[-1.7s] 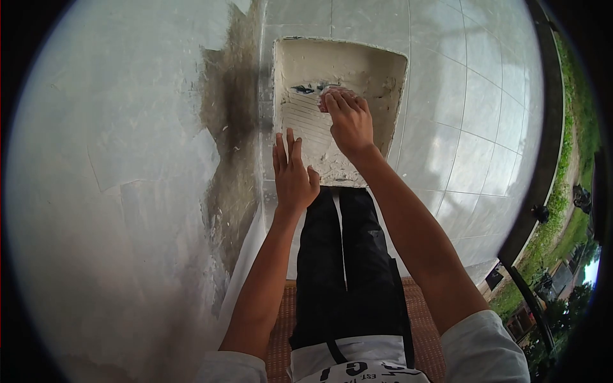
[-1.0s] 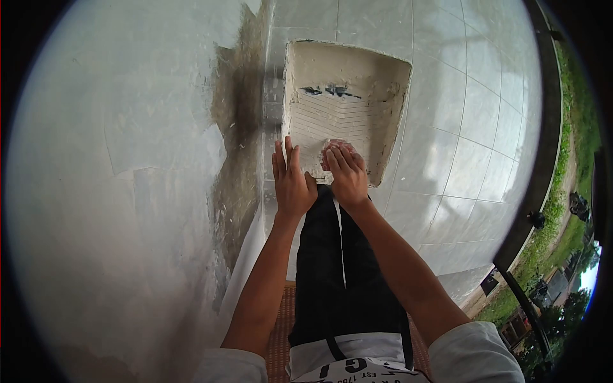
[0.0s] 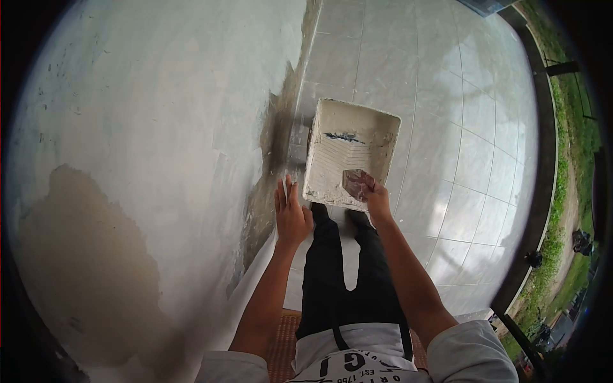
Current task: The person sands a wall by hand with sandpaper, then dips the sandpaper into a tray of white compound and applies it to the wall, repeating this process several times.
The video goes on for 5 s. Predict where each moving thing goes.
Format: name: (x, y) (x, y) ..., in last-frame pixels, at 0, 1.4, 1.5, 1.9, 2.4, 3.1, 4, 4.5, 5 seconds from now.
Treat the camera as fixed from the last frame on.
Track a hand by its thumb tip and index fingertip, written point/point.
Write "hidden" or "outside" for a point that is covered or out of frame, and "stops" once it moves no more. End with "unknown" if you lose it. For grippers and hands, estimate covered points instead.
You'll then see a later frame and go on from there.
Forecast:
left hand: (301, 206)/(295, 182) outside unknown

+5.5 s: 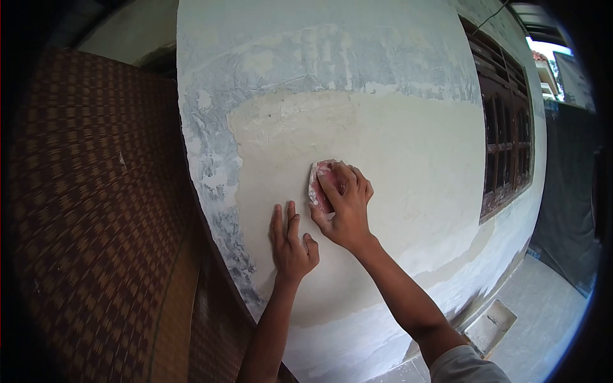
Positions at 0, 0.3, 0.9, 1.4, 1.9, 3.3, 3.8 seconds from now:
red sandpaper piece smeared with white compound: (326, 186) (334, 148) (339, 181) (333, 175) (326, 164) (466, 255) (502, 322)
right hand: (315, 197)/(322, 165) (323, 168)/(331, 140) (326, 195)/(333, 164) (320, 192)/(326, 160) (311, 184)/(318, 151) (454, 268)/(464, 247) (493, 327)/(501, 315)

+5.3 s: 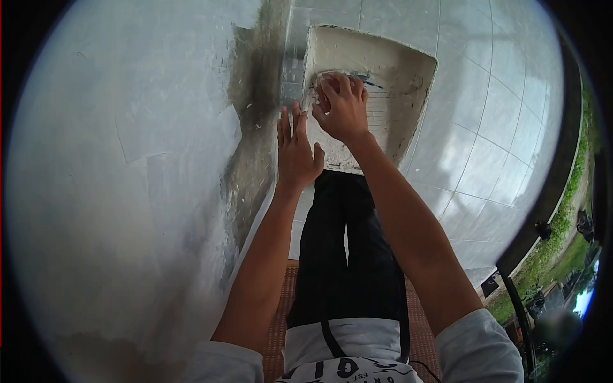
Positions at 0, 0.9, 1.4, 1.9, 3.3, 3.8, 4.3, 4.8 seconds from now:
red sandpaper piece smeared with white compound: (329, 90) (323, 89) (325, 95) (338, 95) (363, 191) outside outside outside
left hand: (313, 145)/(303, 111) (312, 143)/(294, 112) (308, 149)/(291, 119) unknown
right hand: (319, 107)/(320, 87) (315, 104)/(320, 98) (325, 111)/(324, 97) (337, 115)/(336, 103) (395, 180)/(346, 158) outside outside outside

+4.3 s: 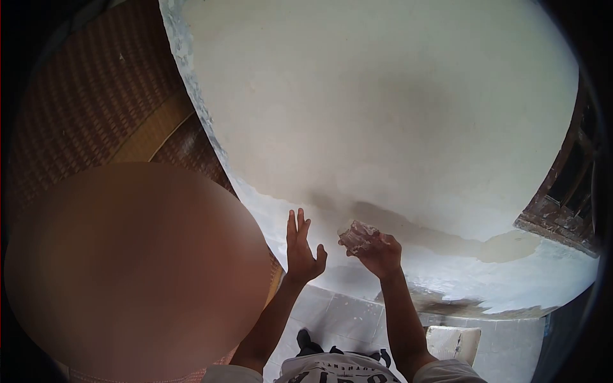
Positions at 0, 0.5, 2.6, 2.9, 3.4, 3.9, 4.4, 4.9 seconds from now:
red sandpaper piece smeared with white compound: (359, 237) (305, 178) (263, 35) outside outside outside (263, 13) (259, 22)
left hand: (320, 247)/(308, 220) (254, 176)/(237, 147) unknown
right hand: (385, 233)/(354, 226) (336, 176)/(304, 163) (261, 51)/(256, 21) (257, 18)/outside (257, 15)/outside (256, 19)/outside (260, 34)/(257, 6) (257, 42)/(252, 13)

